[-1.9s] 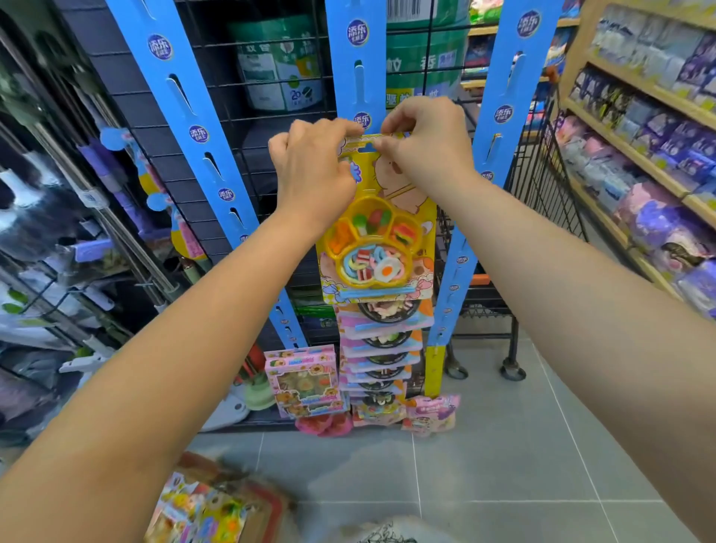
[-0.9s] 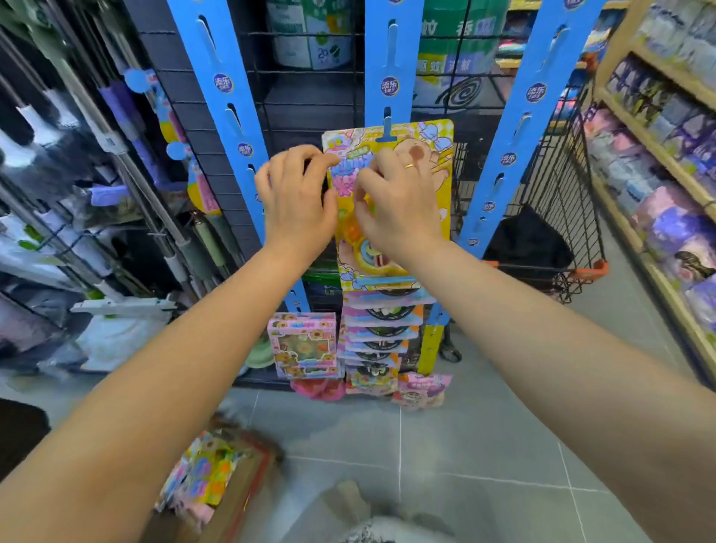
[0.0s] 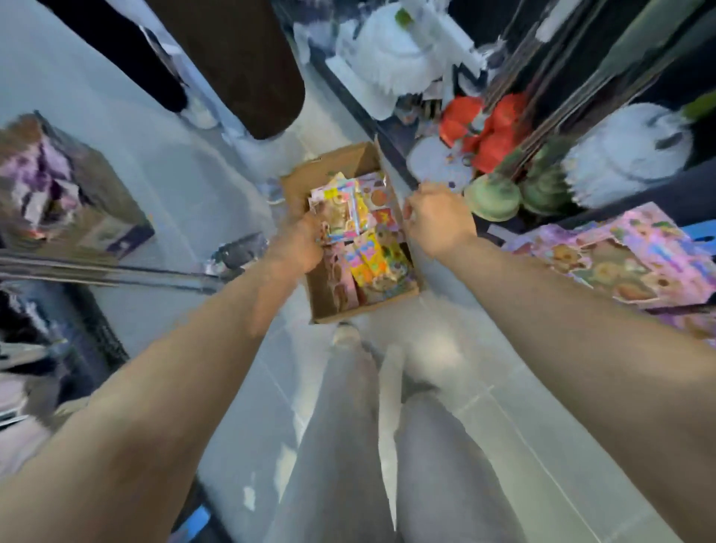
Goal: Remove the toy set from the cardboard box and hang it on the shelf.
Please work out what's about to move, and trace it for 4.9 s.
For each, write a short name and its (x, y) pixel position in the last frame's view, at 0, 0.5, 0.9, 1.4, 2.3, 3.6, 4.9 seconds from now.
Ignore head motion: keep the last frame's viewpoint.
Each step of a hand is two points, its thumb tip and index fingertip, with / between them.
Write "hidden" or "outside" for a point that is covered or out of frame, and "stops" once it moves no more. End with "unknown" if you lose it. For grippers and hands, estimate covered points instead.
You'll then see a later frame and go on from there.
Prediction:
yellow paw-shaped toy food pack: (366, 261) (366, 261) (363, 274) (355, 252) (564, 225) hidden hidden
yellow paw-shaped toy food pack: (390, 257) (390, 257) (387, 267) (385, 259) (615, 308) hidden hidden
left hand: (317, 240)/(316, 223) (333, 251)/(333, 249) (348, 244)/(350, 244) (335, 240)/(341, 241) (577, 170)/(600, 151) unknown
right hand: (409, 213)/(407, 205) (382, 252)/(381, 251) (376, 238)/(368, 230) (387, 234)/(385, 238) outside unknown

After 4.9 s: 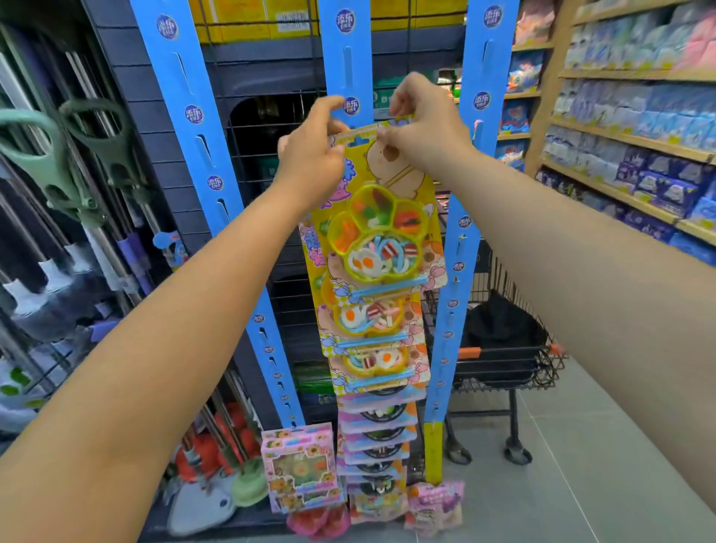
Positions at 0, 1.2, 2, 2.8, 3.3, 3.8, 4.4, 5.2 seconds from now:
yellow paw-shaped toy food pack: (375, 218) (365, 237) hidden hidden hidden hidden hidden hidden
blue capybara toy box: outside outside outside outside outside outside outside (265, 538)
left hand: (333, 150)/(340, 109) (323, 208)/(318, 161) outside outside outside outside outside (253, 536)/(248, 492)
right hand: (379, 131)/(393, 116) (382, 178)/(379, 161) outside unknown

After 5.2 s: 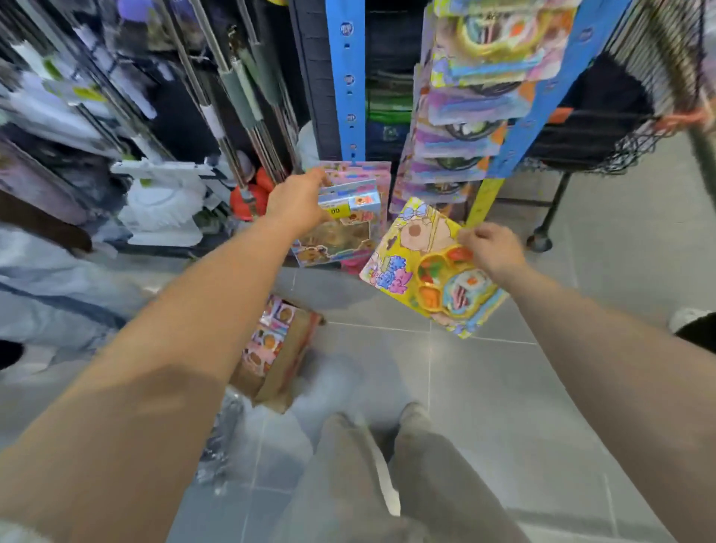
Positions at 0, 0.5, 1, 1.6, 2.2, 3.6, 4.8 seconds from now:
blue capybara toy box: (339, 224) (365, 178) (368, 152) (370, 153) (374, 159) (341, 129) (341, 129)
yellow paw-shaped toy food pack: (436, 269) (387, 238) (354, 212) (344, 223) (342, 234) (356, 179) (358, 130)
left hand: (332, 216)/(324, 184) (353, 176)/(351, 141) (353, 146)/(348, 122) (361, 146)/(352, 126) (359, 146)/(353, 129) (331, 149)/(326, 157) (329, 107)/(341, 87)
right hand: (458, 233)/(459, 252) (392, 212)/(407, 190) (367, 194)/(393, 181) (355, 208)/(366, 211) (357, 216)/(364, 215) (385, 168)/(387, 182) (373, 137)/(381, 155)

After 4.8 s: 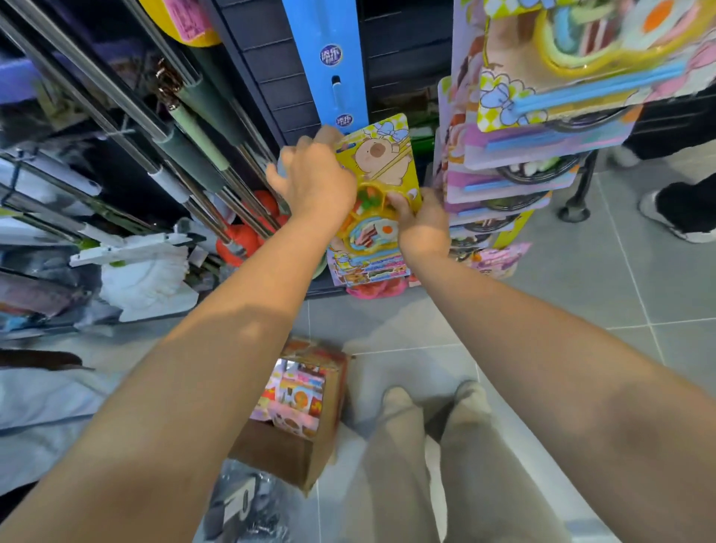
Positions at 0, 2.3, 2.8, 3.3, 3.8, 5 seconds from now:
yellow paw-shaped toy food pack: (375, 196) hidden hidden hidden hidden (376, 263)
pink fast-food toy box: hidden (239, 394) (240, 394) (224, 391) (170, 404) (364, 187)
purple-blue fast-food toy box: hidden (237, 355) (237, 355) (256, 360) (228, 411) (411, 316)
left hand: (323, 166)/(333, 131) (258, 408)/(260, 410) (254, 402)/(259, 412) (235, 409)/(235, 408) (151, 423)/(150, 420) (306, 140)/(324, 140)
right hand: (389, 186)/(402, 201) (261, 377)/(244, 378) (252, 368)/(240, 382) (231, 359)/(234, 359) (209, 387)/(216, 385) (444, 274)/(437, 268)

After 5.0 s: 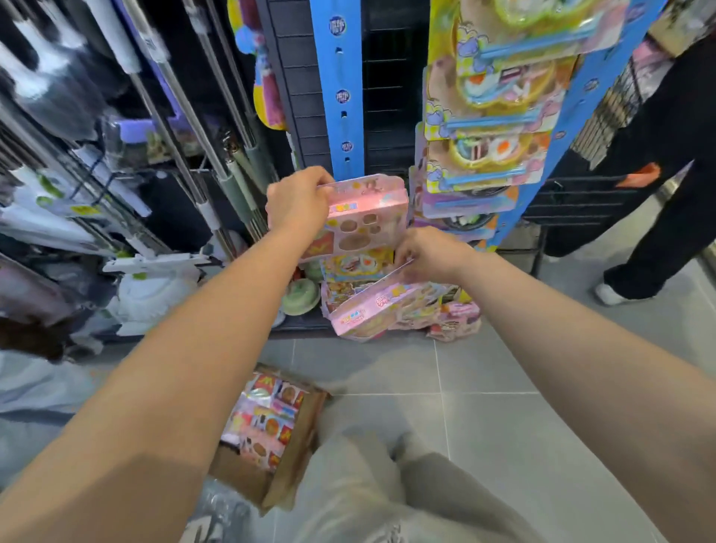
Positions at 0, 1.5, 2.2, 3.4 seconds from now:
pink fast-food toy box: (356, 218) (362, 202) (361, 196) (350, 189)
purple-blue fast-food toy box: (378, 305) (358, 256) (361, 248) (357, 236)
left hand: (326, 185)/(335, 187) (338, 170)/(346, 167) (341, 164)/(341, 163) (332, 165)/(340, 167)
right hand: (400, 276)/(397, 273) (374, 229)/(374, 231) (376, 221)/(377, 221) (369, 199)/(368, 203)

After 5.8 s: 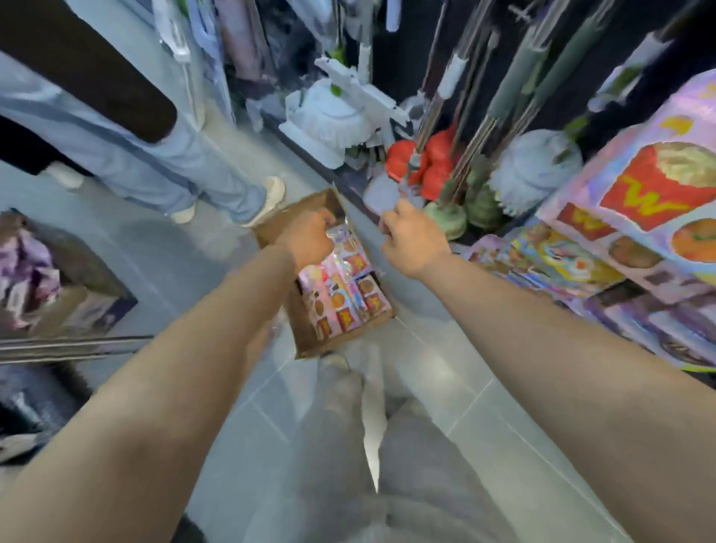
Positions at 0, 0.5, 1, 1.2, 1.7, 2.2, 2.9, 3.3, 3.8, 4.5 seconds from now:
pink fast-food toy box: (320, 316) (320, 316) (323, 307) (324, 307) (336, 291) (323, 276) (284, 204) (431, 218) outside outside
purple-blue fast-food toy box: (341, 305) (341, 305) (341, 305) (344, 304) (356, 290) (353, 285) (392, 257) (596, 343) outside outside

